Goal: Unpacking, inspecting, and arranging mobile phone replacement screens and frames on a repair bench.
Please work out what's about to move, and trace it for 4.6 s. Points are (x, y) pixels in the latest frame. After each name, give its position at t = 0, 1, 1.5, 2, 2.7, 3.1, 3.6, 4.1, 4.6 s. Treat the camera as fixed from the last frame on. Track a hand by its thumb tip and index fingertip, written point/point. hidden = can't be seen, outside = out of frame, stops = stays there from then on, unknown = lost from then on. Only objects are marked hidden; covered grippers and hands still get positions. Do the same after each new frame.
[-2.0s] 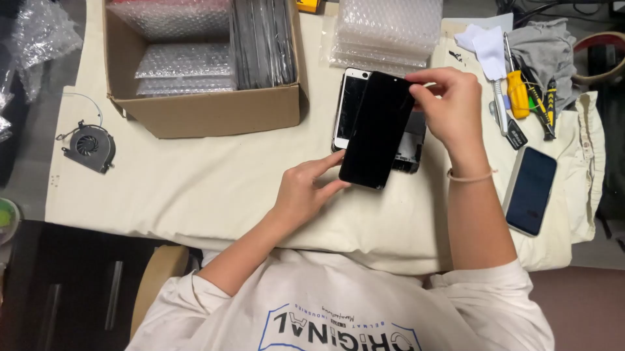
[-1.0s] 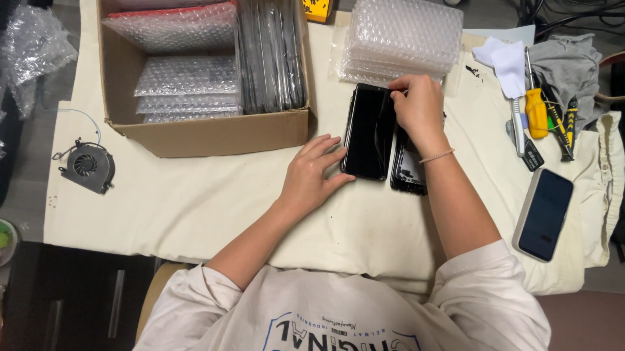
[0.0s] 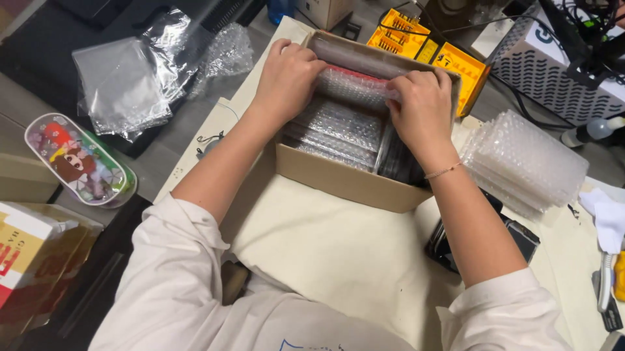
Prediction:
clear bubble wrap pouch: (353, 91) (386, 145) (422, 277) (451, 296) (438, 302) (430, 290) (431, 291) (427, 285) (426, 287)
phone screen with orange flex cable: hidden (386, 159) (425, 294) (448, 300) (442, 307) (438, 299) (450, 304) (453, 304) (456, 305)
left hand: (310, 74)/(319, 77) (314, 137)/(307, 103) (433, 256)/(473, 311) (431, 269)/(443, 270) (427, 283)/(434, 256) (419, 273)/(430, 251) (433, 300)/(428, 246) (422, 297)/(419, 242) (421, 298)/(421, 244)
right hand: (392, 102)/(391, 91) (472, 134)/(468, 136) (496, 271)/(483, 277) (477, 312)/(484, 303) (445, 321)/(447, 311) (450, 314)/(450, 312) (467, 314)/(466, 312) (464, 317)/(465, 308) (470, 324)/(470, 316)

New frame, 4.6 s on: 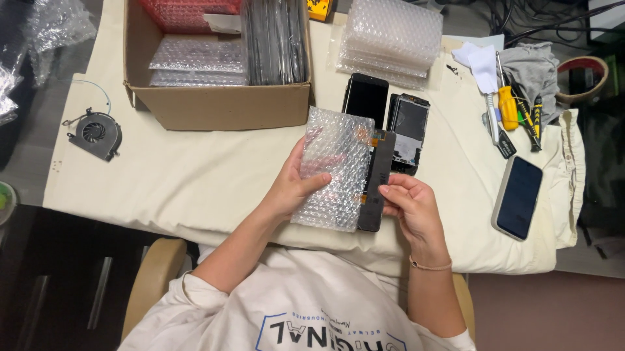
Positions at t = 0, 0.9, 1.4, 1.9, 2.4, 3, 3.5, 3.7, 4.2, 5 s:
clear bubble wrap pouch: (333, 170) (323, 170) (299, 158) (292, 163) (345, 134) (427, 16) (396, 26) (395, 26) (391, 31) (391, 31)
phone screen with orange flex cable: (371, 179) (374, 187) (370, 203) (362, 210) (361, 209) (361, 209) (361, 209) (361, 209) (362, 208) (374, 198)
left hand: (325, 177)/(313, 132) (322, 182)/(310, 135) (303, 169)/(286, 126) (294, 173)/(281, 144) (320, 153)/(304, 121) (360, 22)/(358, 28) (349, 17)/(336, 27) (348, 17)/(338, 12) (330, 210)/(336, 188) (334, 189)/(336, 185)
right hand: (386, 189)/(385, 184) (393, 196)/(393, 189) (381, 193)/(376, 186) (368, 197)/(366, 192) (372, 191)/(380, 180) (474, 44)/(488, 35) (441, 28)/(444, 34) (472, 21)/(458, 41) (394, 210)/(400, 196) (403, 215)/(401, 203)

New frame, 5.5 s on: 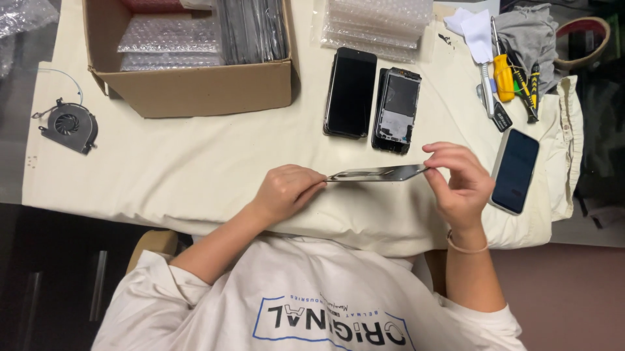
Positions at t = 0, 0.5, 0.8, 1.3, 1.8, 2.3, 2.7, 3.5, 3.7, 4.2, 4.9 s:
phone screen with orange flex cable: (377, 174) (366, 106) (355, 92) (352, 92) stops
clear bubble wrap pouch: (170, 35) (170, 35) (170, 35) (170, 35) (170, 35) (191, 39) (189, 37) outside (235, 51) (328, 144) (329, 151)
cracked black phone screen: hidden hidden hidden hidden hidden hidden hidden outside (213, 51) (325, 147) (330, 152)
left hand: (325, 183)/(326, 182) (341, 157)/(337, 129) (329, 125)/(332, 116) (332, 121)/(334, 116) (321, 123)/(321, 109) (145, 40)/(142, 38) (138, 36)/(139, 52) outside (142, 15)/(124, 2) (308, 125)/(263, 61) (278, 132)/(314, 132)
right hand: (422, 165)/(427, 163) (393, 60)/(396, 53) (378, 57)/(380, 53) (376, 58)/(373, 52) (374, 43)/(377, 37) (201, 39)/(193, 28) (206, 38)/(212, 36) outside (291, 51)/(294, 32) (376, 163)/(385, 142) (382, 155)/(381, 147)

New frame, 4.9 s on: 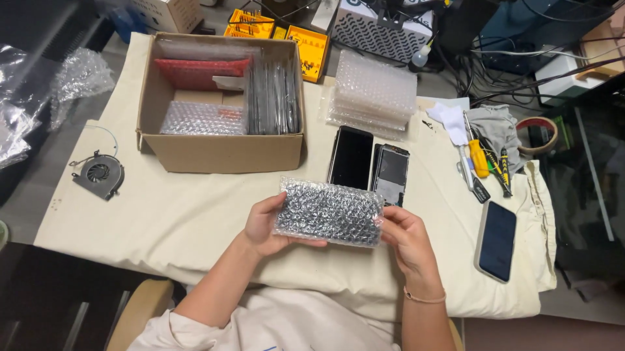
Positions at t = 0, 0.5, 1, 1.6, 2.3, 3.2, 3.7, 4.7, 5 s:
clear bubble wrap pouch: (328, 213) (322, 201) (310, 203) (303, 201) (295, 199) (291, 202) (290, 204) (281, 202) (275, 207)
cracked black phone screen: (330, 214) (342, 206) (342, 212) (349, 213) (357, 213) (372, 217) (383, 218) stops
left hand: (286, 193)/(318, 195) (245, 175)/(312, 178) (272, 183)/(328, 197) (264, 182)/(318, 184) (255, 182)/(309, 179) (247, 183)/(302, 180) (252, 182)/(305, 181) (252, 186)/(272, 182) (209, 186)/(208, 173)
right hand: (376, 220)/(375, 212) (386, 217)/(385, 209) (383, 220)/(384, 211) (386, 224)/(389, 212) (393, 223)/(396, 211) (406, 229)/(410, 216) (421, 229)/(420, 218) stops

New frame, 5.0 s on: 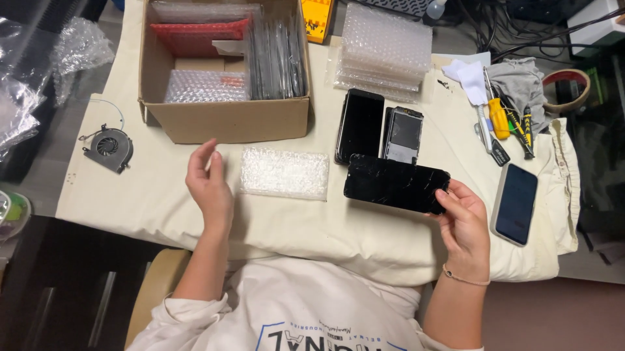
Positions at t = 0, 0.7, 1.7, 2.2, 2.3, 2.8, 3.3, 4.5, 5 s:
clear bubble wrap pouch: (284, 174) (284, 174) (285, 174) (316, 162) (341, 152) (422, 3) (387, 30) (383, 50) (383, 50)
cracked black phone screen: (396, 184) (383, 192) (368, 200) (370, 202) (370, 202) (370, 202) (370, 202) (365, 194) (372, 185)
left hand: (215, 154)/(213, 142) (339, 191)/(344, 189) (236, 170)/(230, 161) (257, 169)/(255, 161) (280, 158)/(284, 153) (359, 3)/outside (342, 25)/(343, 20) (329, 182)/(328, 176) (331, 173)/(329, 171)
right hand: (440, 193)/(440, 182) (416, 202)/(420, 198) (362, 196)/(362, 194) (351, 184)/(360, 186) (372, 174)/(383, 176) (456, 40)/(476, 40) (422, 46)/(437, 41) (408, 193)/(409, 189) (416, 191)/(416, 187)

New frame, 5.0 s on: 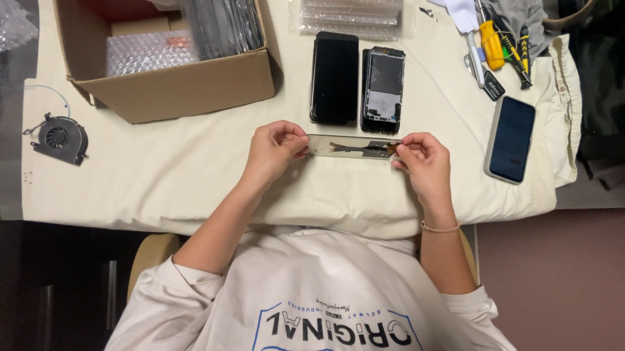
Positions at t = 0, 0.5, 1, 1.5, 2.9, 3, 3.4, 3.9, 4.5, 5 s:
cracked black phone screen: (353, 147) (346, 174) (371, 168) (415, 103) (378, 94) (381, 67) stops
red bubble wrap pouch: (115, 9) (115, 9) (115, 9) (115, 9) (115, 9) (115, 9) (115, 9) (115, 9) outside outside
left hand: (306, 141)/(304, 138) (306, 170)/(299, 152) (316, 185)/(318, 179) (377, 138)/(381, 134) (359, 134)/(356, 112) (354, 135)/(356, 108) (237, 104)/(231, 88) (93, 23)/(87, 6) outside outside
right hand: (400, 148)/(401, 143) (394, 190)/(392, 185) (419, 157)/(429, 152) (446, 66)/(450, 55) (391, 55)/(388, 47) (394, 46)/(399, 31) (287, 47)/(276, 27) (164, 1)/outside outside outside

